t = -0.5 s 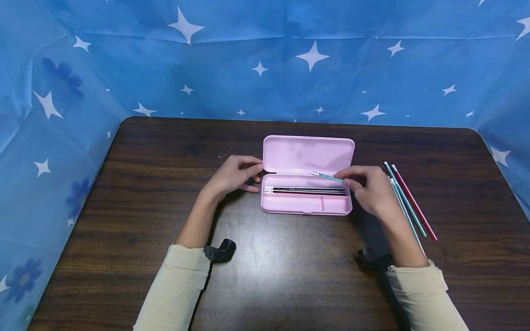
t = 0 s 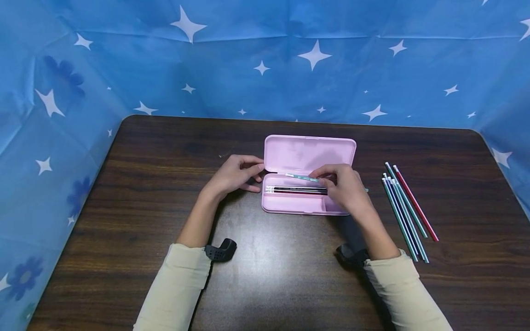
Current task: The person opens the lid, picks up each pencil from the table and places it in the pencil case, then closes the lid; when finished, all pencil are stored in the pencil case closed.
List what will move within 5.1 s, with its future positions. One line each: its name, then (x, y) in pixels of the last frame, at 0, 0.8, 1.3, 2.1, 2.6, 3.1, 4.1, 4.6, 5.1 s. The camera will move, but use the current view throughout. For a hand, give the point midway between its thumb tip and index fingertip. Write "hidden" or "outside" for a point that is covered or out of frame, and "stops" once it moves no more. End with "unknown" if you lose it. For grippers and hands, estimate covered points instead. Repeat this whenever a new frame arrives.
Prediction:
green striped pencil: (326, 182) (306, 181) stops
green striped pencil: (400, 220) (400, 220) (400, 220) (400, 220) (400, 220) (400, 220) (401, 215) (408, 206) (393, 193)
right hand: (307, 178) (292, 179) (308, 176) (345, 183) (370, 189) (381, 198) (379, 199) (383, 193) (370, 187)

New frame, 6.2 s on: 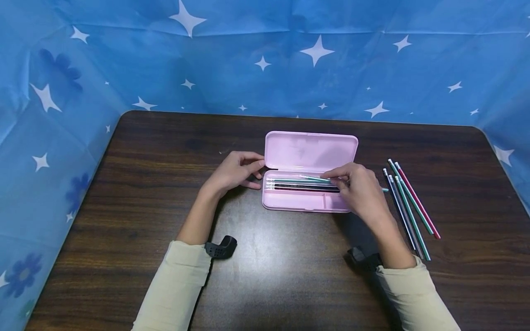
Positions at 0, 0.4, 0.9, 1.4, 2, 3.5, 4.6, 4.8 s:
green striped pencil: (344, 183) (320, 185) (308, 188) stops
blue striped pencil: (399, 209) (399, 209) (399, 209) (399, 209) hidden (390, 197) (347, 174) (338, 175)
right hand: (320, 178) (298, 181) (286, 185) (303, 183) (353, 183) (374, 190) (338, 171) (327, 172)

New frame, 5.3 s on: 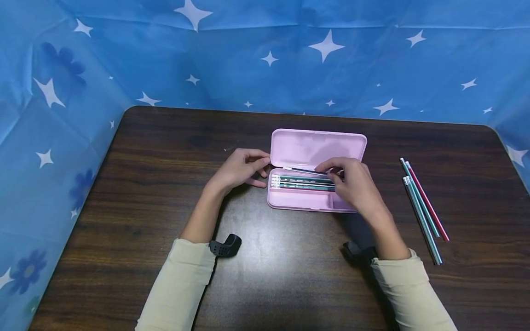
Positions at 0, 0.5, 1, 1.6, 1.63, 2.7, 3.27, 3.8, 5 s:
blue striped pencil: (325, 174) (313, 179) (312, 179) (312, 179) (312, 179) (312, 179) (312, 179) (312, 179) hidden
dark striped pencil: (421, 221) (421, 221) (421, 221) hidden hidden (421, 213) (428, 203) (413, 195) (351, 179)
right hand: (315, 172) (305, 176) (323, 176) (363, 182) (365, 182) (396, 195) (401, 191) (379, 185) (325, 175)

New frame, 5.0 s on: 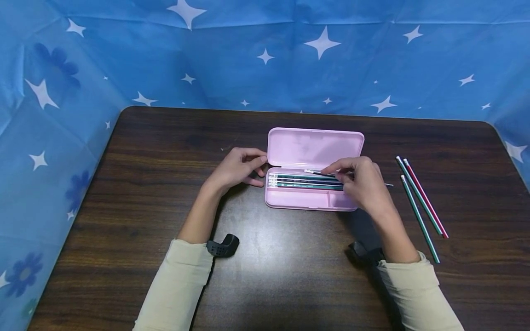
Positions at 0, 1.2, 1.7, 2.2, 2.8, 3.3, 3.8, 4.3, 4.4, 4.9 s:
dark striped pencil: (349, 177) (309, 182) stops
green striped pencil: (420, 219) (420, 219) (420, 219) (420, 219) (420, 219) (416, 216) (414, 203) (408, 198) (405, 196) (389, 189)
right hand: (323, 174) (304, 179) (337, 179) (378, 187) (391, 194) (395, 196) (392, 192) (381, 187) (379, 185) (363, 179)

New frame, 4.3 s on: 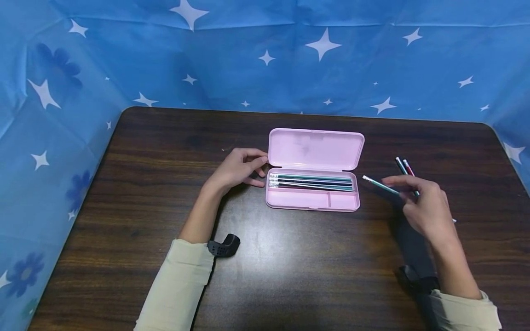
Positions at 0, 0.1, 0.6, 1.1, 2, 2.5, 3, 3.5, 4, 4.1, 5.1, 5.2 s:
green striped pencil: (408, 199) (405, 197) (389, 189) (369, 182) (319, 178) (311, 181) stops
green striped pencil: (419, 195) (419, 195) (419, 195) (419, 195) (419, 195) (419, 195) (419, 195) (419, 195) (420, 195) (420, 196) (413, 189) (410, 188)
right hand: (381, 187) (379, 186) (363, 179) (341, 174) (297, 176) (321, 173) (353, 176) (391, 178) (403, 185) (402, 186) (397, 183) (395, 182)

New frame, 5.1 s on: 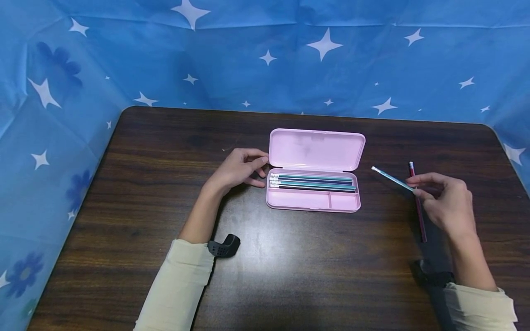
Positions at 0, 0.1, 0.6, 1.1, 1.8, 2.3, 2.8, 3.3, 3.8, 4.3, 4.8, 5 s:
green striped pencil: (413, 190) (410, 190) (388, 184) (360, 180) (322, 176) (318, 177) stops
red striped pencil: (418, 201) (418, 201) (418, 201) (418, 201) (418, 201) (418, 201) (418, 201) (418, 201) (417, 200) (415, 203) (406, 205) (403, 205)
right hand: (397, 184) (395, 183) (373, 180) (346, 176) (315, 172) (328, 172) (360, 174) (387, 180) (407, 196) (404, 198) (398, 197) (396, 198)

